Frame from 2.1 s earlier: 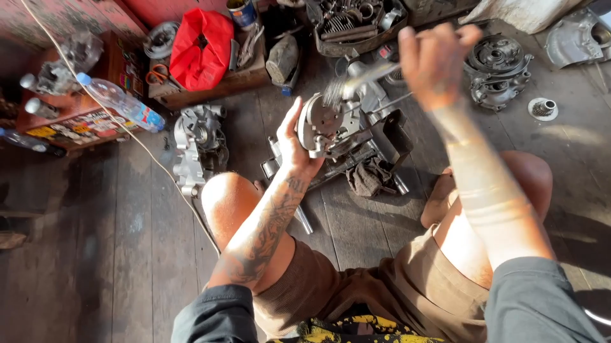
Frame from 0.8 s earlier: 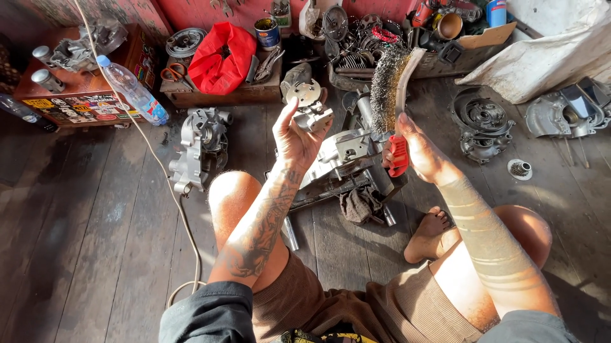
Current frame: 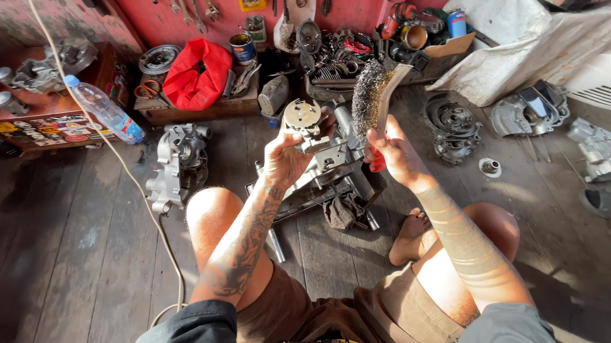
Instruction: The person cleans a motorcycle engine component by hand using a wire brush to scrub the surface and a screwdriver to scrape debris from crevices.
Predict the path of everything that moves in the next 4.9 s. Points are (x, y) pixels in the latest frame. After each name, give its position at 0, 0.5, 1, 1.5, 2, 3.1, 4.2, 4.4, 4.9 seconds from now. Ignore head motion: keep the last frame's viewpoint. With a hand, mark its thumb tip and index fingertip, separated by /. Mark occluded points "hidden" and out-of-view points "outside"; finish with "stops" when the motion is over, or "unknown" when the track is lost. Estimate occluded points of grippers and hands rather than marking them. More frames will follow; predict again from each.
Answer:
wire brush with red handle: (379, 112) (372, 119) (373, 127) (376, 127) (374, 106) (332, 137) (340, 125) (341, 129) (358, 141)
small round metal engine component: (305, 124) (331, 144) (332, 148) (333, 148) (318, 143) (312, 155) (315, 148) (319, 154) (316, 158)
left hand: (303, 138)/(306, 102) (322, 159)/(323, 126) (323, 161)/(325, 129) (327, 161)/(326, 131) (302, 125)/(309, 118) (277, 127)/(298, 128) (281, 134)/(303, 142) (300, 134)/(314, 145) (304, 135)/(314, 149)
right hand: (370, 131)/(367, 123) (334, 159)/(356, 126) (335, 152)/(364, 110) (359, 143)/(356, 126) (373, 146)/(381, 124) (358, 162)/(358, 120) (359, 123)/(352, 118) (362, 127)/(355, 123) (367, 139)/(366, 136)

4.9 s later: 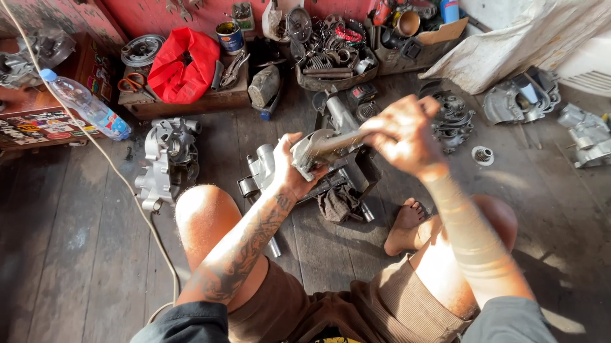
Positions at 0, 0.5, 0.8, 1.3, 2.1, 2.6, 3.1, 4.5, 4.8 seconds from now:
wire brush with red handle: (355, 137) (332, 165) (334, 162) (335, 154) (345, 134) (341, 139) (329, 153) (348, 130) (349, 123)
small round metal engine component: (312, 155) (313, 154) (312, 153) (311, 155) (308, 158) (310, 159) (306, 154) (301, 149) (306, 150)
left hand: (299, 131)/(310, 146) (301, 133)/(318, 137) (294, 139)/(310, 140) (294, 136)/(313, 137) (290, 135)/(313, 136) (290, 134)/(315, 136) (285, 137)/(307, 137) (276, 137)/(295, 138) (281, 139)/(300, 139)
right hand: (365, 134)/(363, 131) (339, 161)/(343, 153) (340, 158)/(345, 153) (345, 150)/(348, 146) (358, 132)/(360, 128) (351, 136)/(356, 132) (340, 149)/(343, 144) (361, 130)/(358, 124) (362, 128)/(361, 119)

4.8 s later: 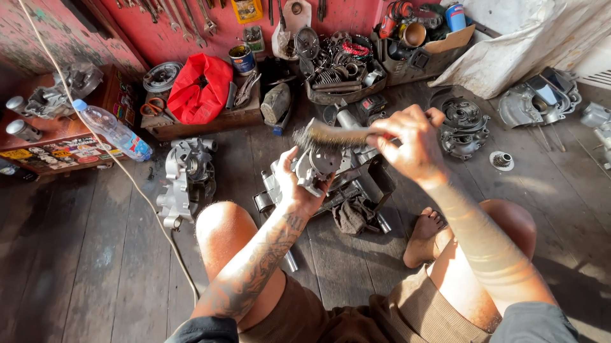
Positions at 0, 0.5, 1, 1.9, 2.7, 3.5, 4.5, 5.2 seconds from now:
wire brush with red handle: (359, 136) (365, 138) (356, 151) (392, 114) (366, 130) (389, 96) (372, 120) (349, 152)
small round metal engine component: (318, 164) (326, 170) (329, 166) (323, 162) (332, 155) (304, 139) (317, 146) (320, 166)
left hand: (293, 155)/(312, 154) (304, 156)/(321, 156) (300, 145)/(315, 149) (297, 144)/(311, 149) (295, 133)/(336, 131) (294, 140)/(320, 128) (280, 133)/(329, 139) (302, 137)/(326, 142)
right hand: (371, 140)/(371, 132) (381, 142)/(377, 136) (365, 155)/(361, 149) (396, 117)/(408, 111) (376, 134)/(379, 124) (399, 114)/(399, 113) (382, 128)/(386, 123) (358, 153)/(364, 145)

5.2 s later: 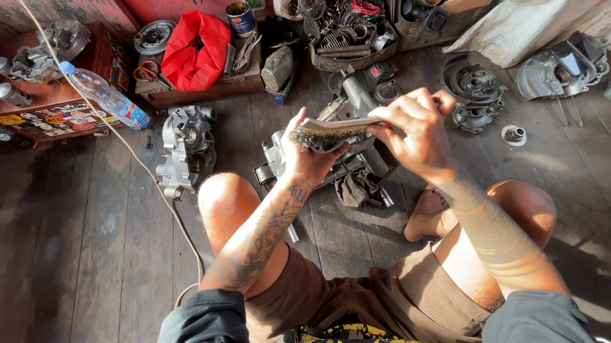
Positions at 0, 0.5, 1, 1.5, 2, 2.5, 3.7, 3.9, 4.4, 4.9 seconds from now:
wire brush with red handle: (355, 126) (364, 111) (382, 100) (365, 125) (336, 230) (356, 222) (313, 228) (314, 217) (312, 233) (310, 242)
small round metal engine component: (323, 139) (324, 124) (320, 108) (289, 96) (266, 131) (292, 180) (293, 221) (293, 213) (267, 205) (276, 217)
left hand: (304, 108)/(330, 113) (305, 115)/(324, 115) (299, 104)/(320, 105) (264, 86)/(286, 82) (237, 117)/(267, 112) (274, 162)/(294, 159) (271, 201)/(273, 186) (268, 224)/(270, 211) (248, 197)/(260, 181) (262, 189)/(273, 179)
right hand: (364, 127)/(371, 118) (374, 115)/(382, 107) (386, 113)/(382, 121) (389, 165)/(376, 129) (359, 268)/(358, 232) (373, 274)/(379, 243) (336, 273)/(333, 246) (336, 266)/(332, 238) (337, 279)/(331, 253) (333, 287)/(327, 262)

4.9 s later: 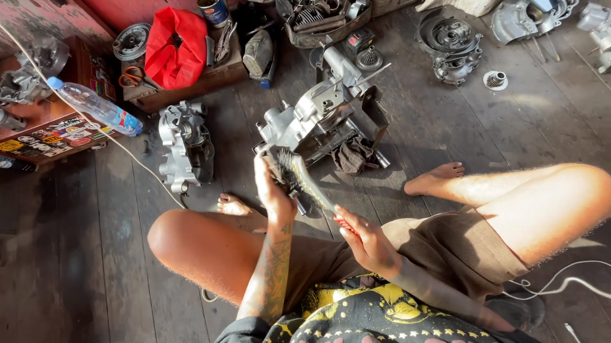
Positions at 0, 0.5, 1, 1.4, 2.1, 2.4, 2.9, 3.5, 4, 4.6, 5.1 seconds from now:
wire brush with red handle: (315, 192) (327, 171) (337, 170) (339, 176) (338, 168) (314, 194) (315, 178) (316, 189) (322, 193) (334, 186) (328, 203)
small round metal engine component: (281, 174) (308, 178) (312, 175) (314, 179) (310, 184) (270, 166) (290, 179) (288, 177) (293, 185) (307, 191) (284, 178)
left hand: (264, 151)/(272, 141) (317, 174)/(295, 161) (292, 159)/(301, 151) (298, 159)/(312, 154) (295, 170)/(308, 158) (246, 161)/(254, 144) (276, 169)/(280, 155) (268, 171)/(275, 154) (280, 175)/(283, 160) (289, 181)/(293, 167) (255, 163)/(261, 160)
right hand: (342, 228)/(333, 207) (350, 209)/(349, 182) (353, 209)/(355, 182) (358, 220)/(361, 195) (354, 211)/(358, 186) (344, 234)/(339, 209) (342, 220)/(339, 195) (342, 227)/(339, 203) (346, 230)/(341, 205) (357, 229)/(353, 204) (351, 239)/(344, 218)

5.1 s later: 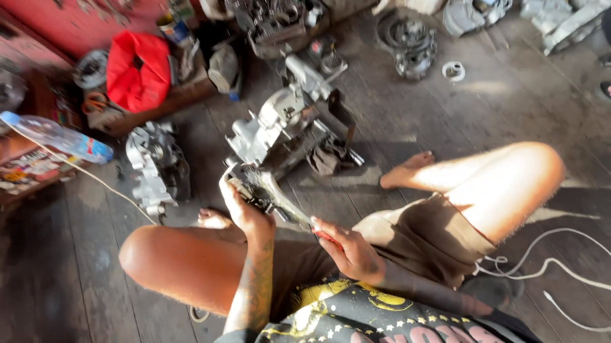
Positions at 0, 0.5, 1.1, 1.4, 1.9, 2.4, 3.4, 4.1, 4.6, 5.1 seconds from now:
wire brush with red handle: (291, 208) (299, 186) (288, 207) (294, 174) (291, 196) (296, 199) (268, 181) (275, 206) (274, 193) (309, 157)
small round metal engine component: (250, 189) (266, 192) (240, 190) (262, 189) (239, 190) (257, 183) (252, 183) (240, 190) (246, 193) (299, 188)
left hand: (218, 177)/(227, 174) (248, 183)/(256, 169) (217, 187)/(230, 168) (242, 184)/(249, 173) (220, 188)/(224, 173) (240, 182)/(239, 168) (229, 175)/(227, 164) (227, 176)/(228, 167) (222, 186)/(236, 167) (264, 160)/(272, 153)
right hand: (318, 240)/(309, 220) (323, 221)/(318, 199) (317, 241)/(311, 218) (315, 215)/(311, 190) (315, 235)/(313, 210) (319, 235)/(317, 211) (298, 216)/(288, 192) (307, 238)/(298, 215) (310, 225)/(300, 201) (336, 199)/(334, 172)

